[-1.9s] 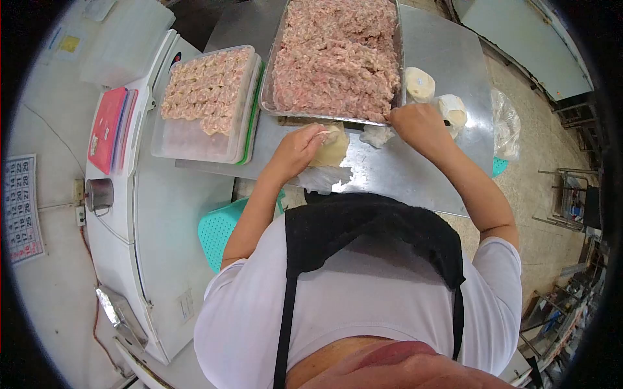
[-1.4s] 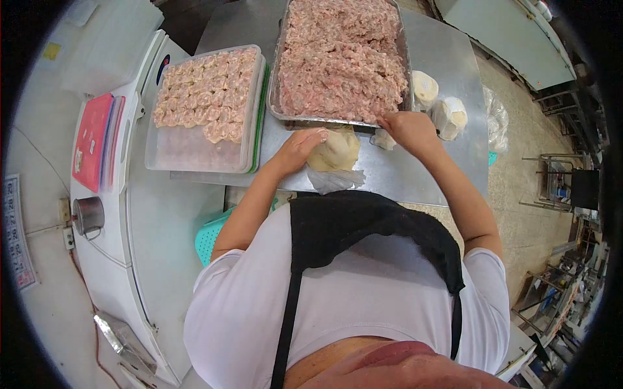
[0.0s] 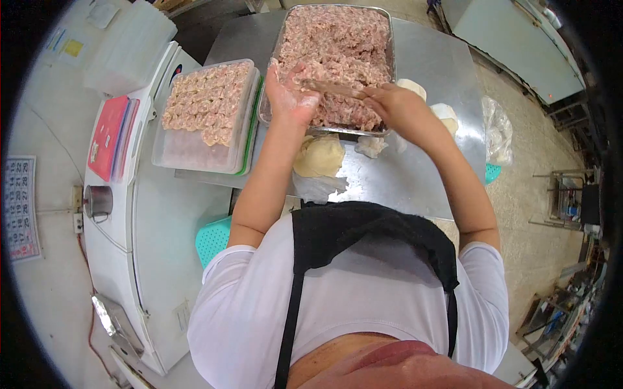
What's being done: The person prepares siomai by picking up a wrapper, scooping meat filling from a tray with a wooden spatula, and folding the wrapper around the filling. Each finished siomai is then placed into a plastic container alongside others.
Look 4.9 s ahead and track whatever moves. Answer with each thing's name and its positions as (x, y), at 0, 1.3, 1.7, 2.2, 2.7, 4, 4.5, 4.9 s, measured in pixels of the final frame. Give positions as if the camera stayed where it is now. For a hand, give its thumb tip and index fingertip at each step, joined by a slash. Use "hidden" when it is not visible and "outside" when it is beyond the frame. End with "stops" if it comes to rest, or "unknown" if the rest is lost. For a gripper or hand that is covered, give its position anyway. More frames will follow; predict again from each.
wooden spatula: (346, 90) (354, 104) (309, 96) (312, 132) (324, 112) (386, 127) (359, 94) (333, 85)
siomai wrapper / siomai: (304, 83) (317, 98) (268, 102) (180, 131) (200, 129) (199, 135) stops
siomai wrapper / siomai: hidden hidden hidden hidden hidden (310, 135) (327, 118) (306, 95)
left hand: (272, 61)/(298, 60) (341, 106)/(341, 87) (284, 110)/(276, 94) (182, 141)/(175, 128) (202, 137)/(186, 110) (306, 132)/(307, 127) (311, 117)/(315, 112) (294, 88)/(299, 80)
right hand: (372, 100)/(369, 89) (388, 112)/(380, 104) (338, 112)/(334, 99) (309, 136)/(309, 134) (336, 131)/(334, 142) (394, 124)/(402, 133) (375, 103)/(367, 114) (346, 90)/(333, 103)

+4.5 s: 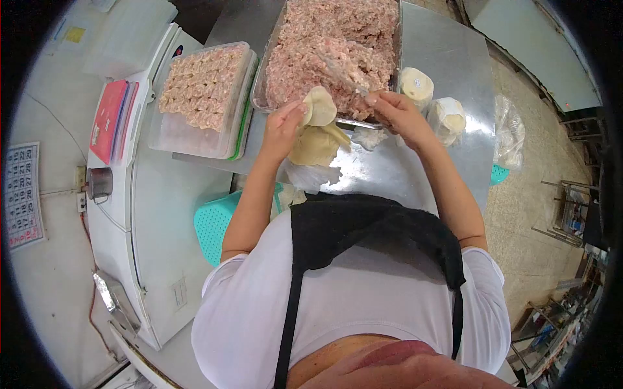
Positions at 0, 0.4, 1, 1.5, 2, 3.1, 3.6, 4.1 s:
wooden spatula: (352, 84) (322, 73) (305, 88) (328, 54) (358, 86) (289, 84) (304, 111) (317, 96)
siomai wrapper / siomai: (318, 107) (295, 83) (275, 64) (265, 54) (318, 85) (243, 98) (165, 119) (181, 118)
left hand: (300, 107)/(306, 101) (280, 76)/(289, 66) (242, 54)/(279, 46) (273, 63)/(271, 29) (331, 100)/(335, 79) (262, 111)/(261, 88) (170, 125)/(163, 109) (185, 123)/(172, 99)
right hand: (369, 94)/(362, 106) (336, 79)/(323, 93) (330, 102)/(334, 91) (363, 74)/(356, 83) (386, 98)/(377, 85) (321, 101)/(321, 77) (301, 120)/(303, 114) (328, 119)/(326, 124)

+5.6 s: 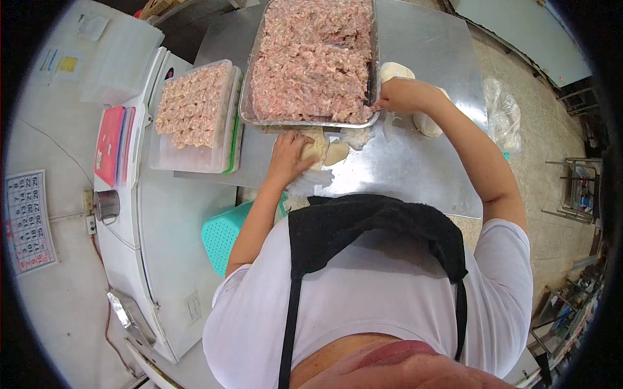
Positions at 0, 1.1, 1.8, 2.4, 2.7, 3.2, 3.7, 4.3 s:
wooden spatula: (374, 107) (318, 93) (301, 83) (309, 82) (311, 82) (306, 77) (303, 93) (298, 84)
siomai wrapper / siomai: (310, 146) (284, 118) (303, 123) (299, 123) (295, 118) (303, 120) (233, 113) (262, 75)
siomai wrapper / siomai: hidden hidden hidden hidden hidden hidden (308, 113) (343, 148)
left hand: (314, 152)/(310, 138) (275, 113)/(284, 110) (300, 117)/(299, 111) (286, 113)/(289, 108) (288, 115)/(292, 114) (291, 134)/(289, 123) (204, 108)/(220, 97) (252, 81)/(260, 72)
right hand: (378, 104)/(392, 103) (314, 101)/(313, 103) (298, 99)/(303, 105) (306, 100)/(307, 106) (310, 103)/(312, 108) (307, 103)/(308, 104) (306, 114)/(312, 118) (304, 72)/(302, 104)

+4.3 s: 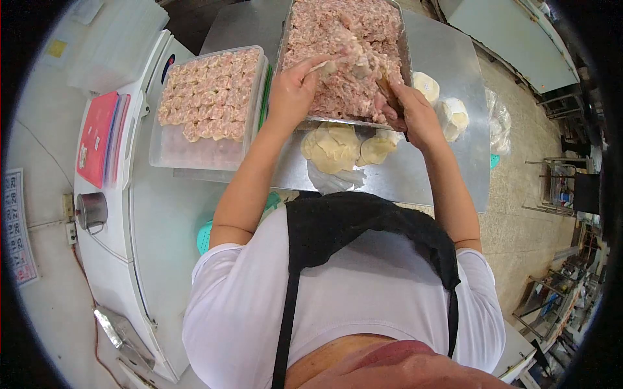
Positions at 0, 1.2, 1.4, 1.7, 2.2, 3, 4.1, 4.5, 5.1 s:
wooden spatula: (382, 83) (416, 86) (416, 91) (397, 89) (415, 77) (275, 116) (347, 107) (420, 86) hidden
siomai wrapper / siomai: (326, 66) (398, 70) (423, 86) (390, 88) (412, 91) (200, 144) (167, 140) hidden hidden
left hand: (317, 70)/(322, 62) (382, 82)/(363, 37) (403, 99)/(411, 68) (377, 97)/(374, 82) (398, 93)/(388, 62) (248, 135)/(240, 110) (179, 136)/(167, 108) (252, 132)/(253, 110) (382, 153)/(381, 147)
right hand: (392, 74)/(381, 103) (441, 84)/(427, 86) (446, 104)/(430, 101) (422, 93)/(415, 85) (444, 94)/(434, 87) (308, 129)/(309, 116) (369, 120)/(367, 131) (443, 75)/(446, 72) (415, 109)/(417, 109)

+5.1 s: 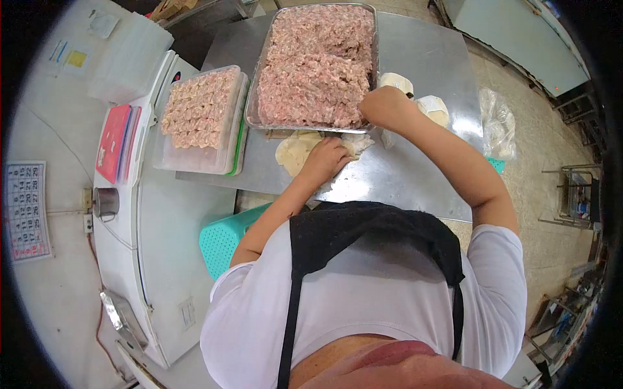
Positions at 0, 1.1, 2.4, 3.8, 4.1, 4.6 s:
wooden spatula: hidden (350, 125) (340, 94) (318, 81) (322, 81) (339, 90)
siomai wrapper / siomai: (352, 145) (325, 142) (290, 83) (284, 83) (270, 85) (290, 90)
left hand: (347, 158)/(346, 151) (321, 139)/(329, 138) (297, 89)/(291, 57) (293, 94)/(293, 81) (287, 94)/(286, 68) (307, 103)/(298, 89)
right hand: (374, 110)/(378, 109) (365, 122)/(379, 127) (354, 92)/(351, 90) (344, 95)/(341, 85) (349, 93)/(348, 86) (362, 92)/(363, 84)

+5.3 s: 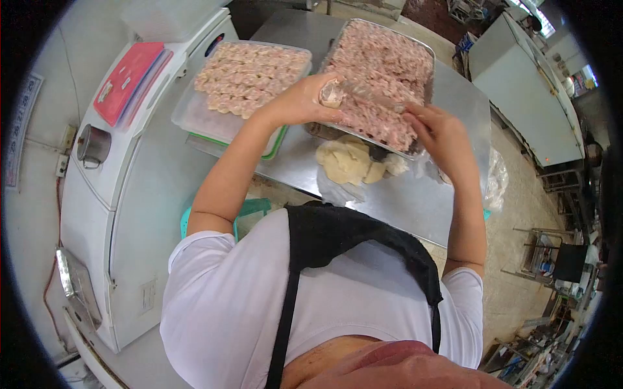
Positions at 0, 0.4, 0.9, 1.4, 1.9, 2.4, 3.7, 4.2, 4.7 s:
wooden spatula: (380, 99) (299, 103) (378, 148) (387, 121) (403, 111) (389, 139) (380, 94) (384, 100) (420, 96)
siomai wrapper / siomai: (332, 93) (232, 92) (197, 102) (204, 97) stops
siomai wrapper / siomai: hidden hidden hidden hidden (359, 152) (343, 151) (350, 87) (359, 82) (382, 78)
left hand: (341, 109)/(342, 90) (242, 107)/(241, 84) (200, 107)/(192, 82) (208, 103)/(204, 78) (359, 161)/(365, 150) (344, 135)/(346, 134) (324, 58)/(352, 65) (339, 55)/(367, 67) (381, 70)/(384, 58)
right hand: (404, 117)/(404, 108) (321, 117)/(323, 106) (379, 171)/(375, 168) (401, 133)/(404, 142) (409, 109)/(417, 116) (393, 139)/(400, 144) (394, 111)/(397, 105) (408, 118)/(406, 110) (438, 114)/(430, 121)

